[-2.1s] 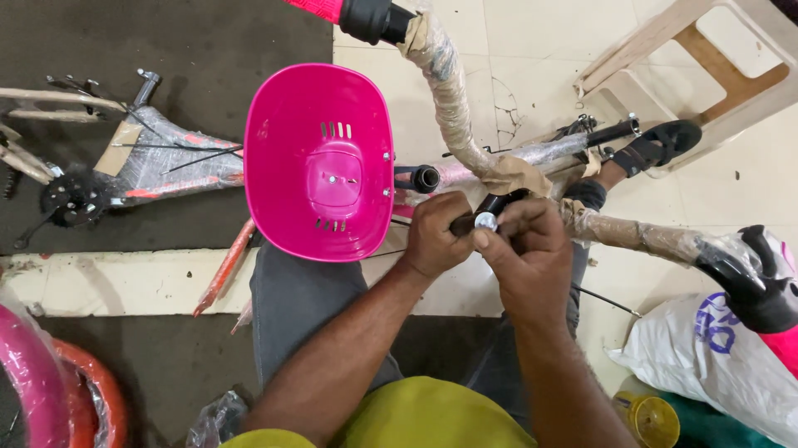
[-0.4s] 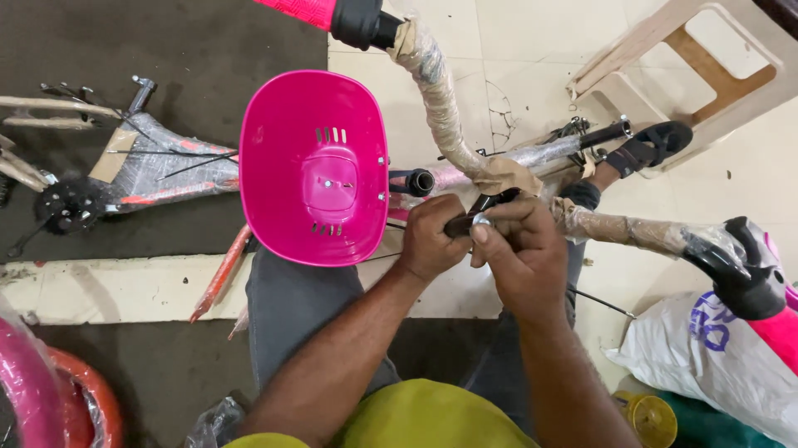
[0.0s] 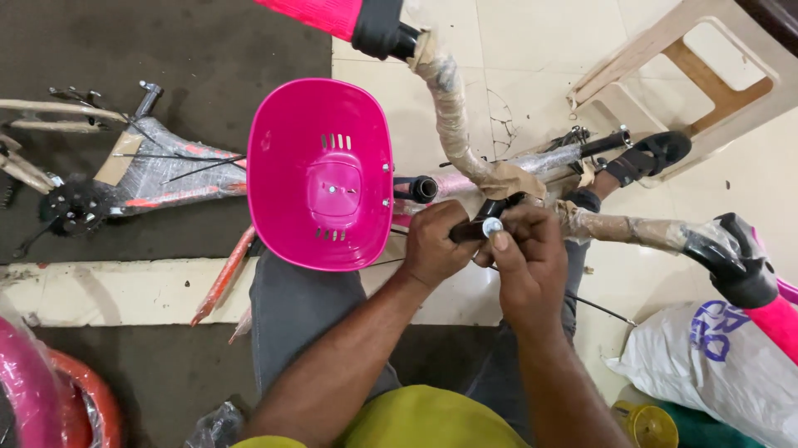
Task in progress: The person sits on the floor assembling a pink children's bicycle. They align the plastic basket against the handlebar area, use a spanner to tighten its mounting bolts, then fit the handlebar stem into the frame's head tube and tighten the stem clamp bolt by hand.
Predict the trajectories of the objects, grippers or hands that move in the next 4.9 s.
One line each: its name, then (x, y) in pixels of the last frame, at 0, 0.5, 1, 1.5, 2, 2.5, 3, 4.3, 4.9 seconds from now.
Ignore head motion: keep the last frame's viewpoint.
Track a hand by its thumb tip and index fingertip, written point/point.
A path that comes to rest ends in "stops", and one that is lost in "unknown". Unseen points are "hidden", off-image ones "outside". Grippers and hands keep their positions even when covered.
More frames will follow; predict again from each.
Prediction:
wrapped handlebar with black stem and pink grips: (514, 184) (543, 176) (607, 164) (634, 169) (641, 174) (616, 168) (548, 154) (445, 62) (447, 58)
pink bicycle frame with plastic basket: (328, 177) (328, 177) (328, 177) (328, 177) (337, 186) (358, 184) (355, 186) (327, 172) (302, 102)
left hand: (483, 231)/(458, 230) (494, 240)/(485, 227) (486, 235)/(479, 209) (487, 236)/(490, 207) (329, 101)/(313, 45) (271, 139)/(312, 141) (283, 146)/(310, 142) (292, 187)/(291, 172) (375, 156)/(379, 99)
right hand: (497, 235)/(508, 214) (514, 222)/(553, 185) (575, 206)/(605, 168) (587, 205)/(639, 180) (594, 206)/(651, 187) (576, 199)/(607, 187) (518, 182)/(526, 170) (433, 83)/(437, 73) (432, 76)/(439, 66)

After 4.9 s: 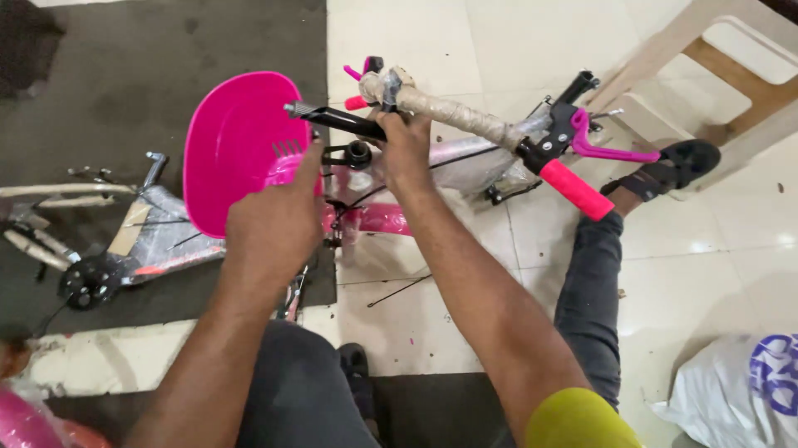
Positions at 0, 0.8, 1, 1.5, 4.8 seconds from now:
wrapped handlebar with black stem and pink grips: (397, 92) (640, 88) (617, 120) (672, 185) hidden
pink bicycle frame with plastic basket: (253, 156) (258, 154) (237, 158) (256, 151) (267, 199)
left hand: (316, 198)/(313, 143) (321, 196)/(313, 140) (297, 209)/(296, 148) (313, 198)/(318, 151) (330, 211)/(331, 211)
right hand: (383, 112)/(391, 101) (636, 84)/(617, 76) (615, 116)/(597, 113) (680, 172)/(658, 173) unknown

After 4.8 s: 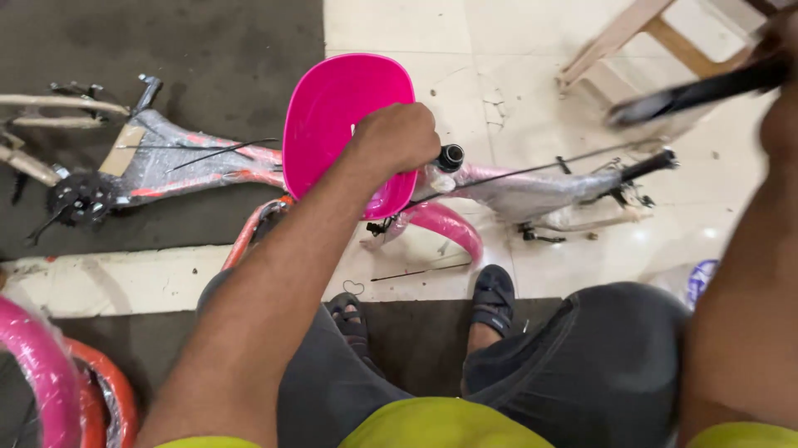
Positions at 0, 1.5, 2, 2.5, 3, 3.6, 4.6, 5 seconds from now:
wrapped handlebar with black stem and pink grips: hidden (658, 63) (620, 71) (614, 66) (578, 83) (569, 78) (625, 57) (603, 66)
pink bicycle frame with plastic basket: (347, 131) (364, 138) stops
left hand: (422, 144)/(415, 146) (439, 150)/(434, 158) stops

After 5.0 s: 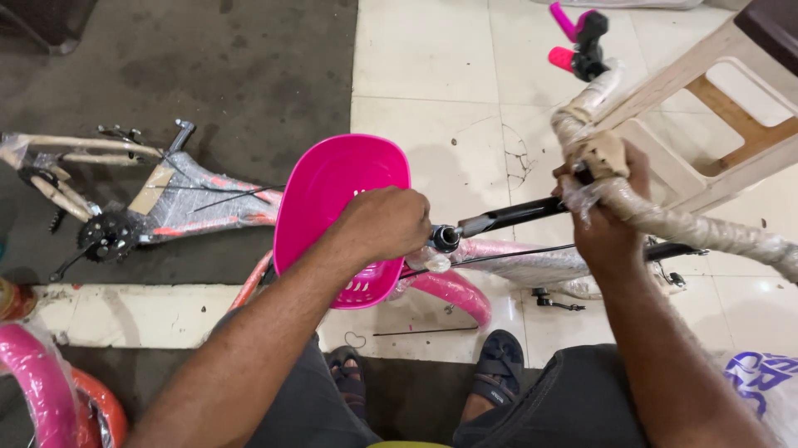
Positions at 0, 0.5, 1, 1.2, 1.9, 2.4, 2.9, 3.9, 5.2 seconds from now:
wrapped handlebar with black stem and pink grips: (600, 158) (600, 159) (578, 165) (571, 169) (532, 181) (500, 200) (450, 206) (437, 206) (434, 189)
left hand: (419, 228)/(415, 230) (423, 230)/(415, 231) (423, 230)/(416, 231) (423, 230)/(416, 231) (419, 231)/(416, 235) (419, 231)/(415, 232) (422, 231)/(418, 231) (465, 252)/(463, 195) (449, 238)/(446, 195)
right hand: (568, 179)/(602, 148) (571, 178)/(603, 145) (552, 187)/(591, 153) (546, 189)/(581, 156) (527, 190)/(545, 161) (511, 203)/(512, 175) (469, 212)/(452, 176) (449, 229)/(440, 180) (488, 213)/(471, 186)

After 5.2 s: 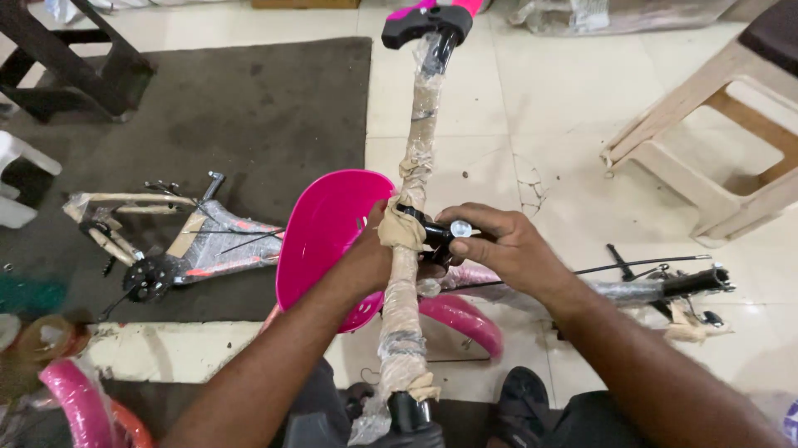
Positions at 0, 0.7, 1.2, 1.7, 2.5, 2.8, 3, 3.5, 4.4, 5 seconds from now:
left hand: (438, 273)/(436, 232) (442, 272)/(434, 217) (439, 267)/(436, 232) (439, 272)/(440, 221) (444, 265)/(439, 200) (445, 259)/(439, 204) (448, 259)/(442, 213) (449, 257)/(448, 203) (443, 250)/(444, 206) (445, 255)/(443, 210)
right hand: (454, 246)/(441, 222) (458, 177)/(451, 145) (399, 215)/(451, 153) (445, 208)/(440, 179) (439, 242)/(442, 218) (450, 241)/(441, 211) (460, 236)/(447, 218) (457, 230)/(462, 219) (457, 231)/(452, 221) (456, 230)/(455, 217)

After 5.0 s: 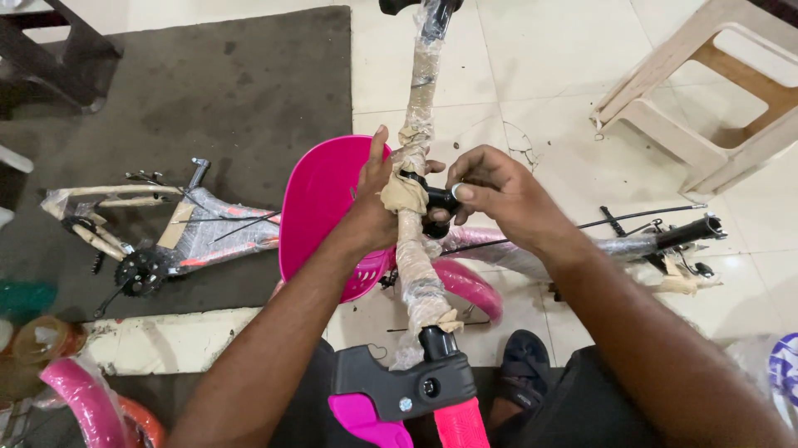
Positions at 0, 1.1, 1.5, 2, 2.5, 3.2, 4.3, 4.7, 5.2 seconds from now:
left hand: (448, 222)/(443, 177) (447, 225)/(441, 188) (449, 226)/(441, 186) (446, 224)/(440, 185) (448, 225)/(441, 178) (447, 226)/(440, 182) (450, 231)/(443, 195) stops
right hand: (459, 194)/(457, 181) (464, 188)/(456, 177) (463, 195)/(453, 187) (457, 193)/(461, 178) (464, 190)/(451, 185) (465, 191)/(451, 187) (469, 205)/(458, 187) stops

